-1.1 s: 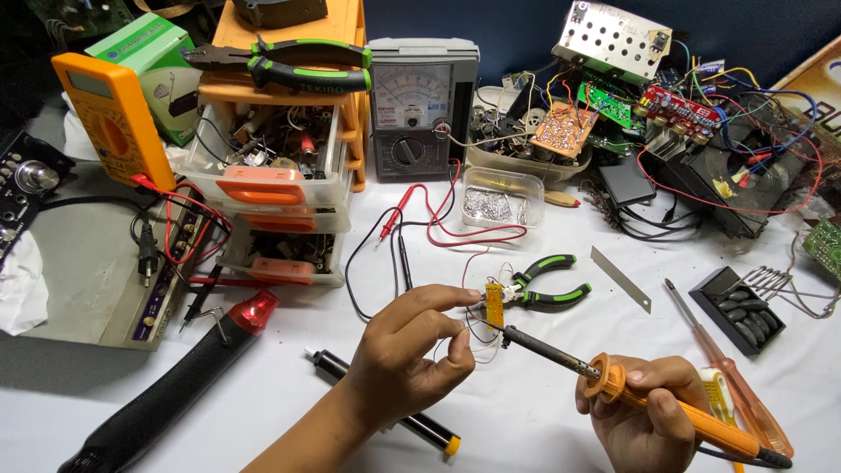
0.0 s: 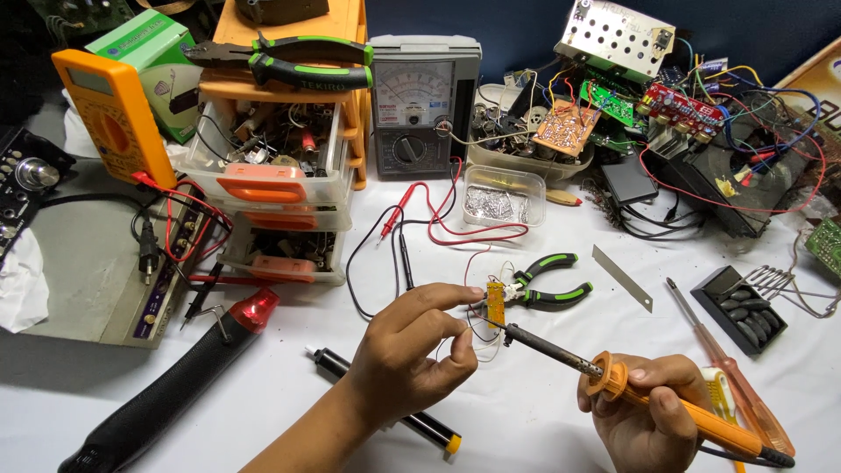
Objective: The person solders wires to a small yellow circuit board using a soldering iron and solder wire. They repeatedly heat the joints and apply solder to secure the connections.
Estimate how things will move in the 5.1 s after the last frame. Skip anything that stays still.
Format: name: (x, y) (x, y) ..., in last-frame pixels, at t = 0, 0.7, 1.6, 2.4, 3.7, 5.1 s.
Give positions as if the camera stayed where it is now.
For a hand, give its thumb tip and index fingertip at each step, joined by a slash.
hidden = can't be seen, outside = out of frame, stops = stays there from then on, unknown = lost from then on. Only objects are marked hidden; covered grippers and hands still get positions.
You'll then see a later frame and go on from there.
orange-handled soldering iron: (615, 380) (619, 381) (625, 381) (634, 366) (655, 354) (621, 356)
thin solder wire: (469, 322) (469, 322) (469, 322) hidden (444, 314) (450, 322)
left hand: (459, 328)/(459, 337) (460, 328)/(457, 337) (459, 328)/(461, 337) (471, 318)/(465, 321) (427, 265)/(433, 248) (471, 307)/(471, 310)
right hand: (659, 393)/(638, 386) (662, 392)/(640, 387) (672, 391)/(646, 386) (677, 368)/(651, 366) (701, 358)/(672, 357) (660, 354)/(637, 356)

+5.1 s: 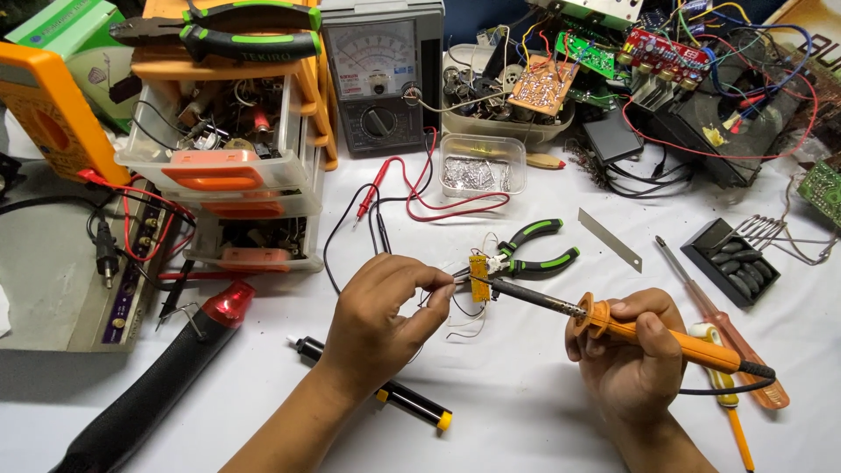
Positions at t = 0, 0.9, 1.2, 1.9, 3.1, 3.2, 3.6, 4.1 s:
orange-handled soldering iron: (605, 322) (598, 322) (599, 322) (607, 319) outside outside outside outside
left hand: (445, 285)/(443, 289) (446, 286)/(443, 290) (445, 285)/(444, 288) (444, 285)/(443, 289) (392, 258)/(393, 253) (390, 253)/(392, 253) (401, 255)/(402, 253) (369, 248)/(372, 217)
right hand: (644, 317)/(620, 320) (639, 318)/(614, 321) (638, 318)/(615, 321) (649, 314)/(626, 317) outside outside outside outside

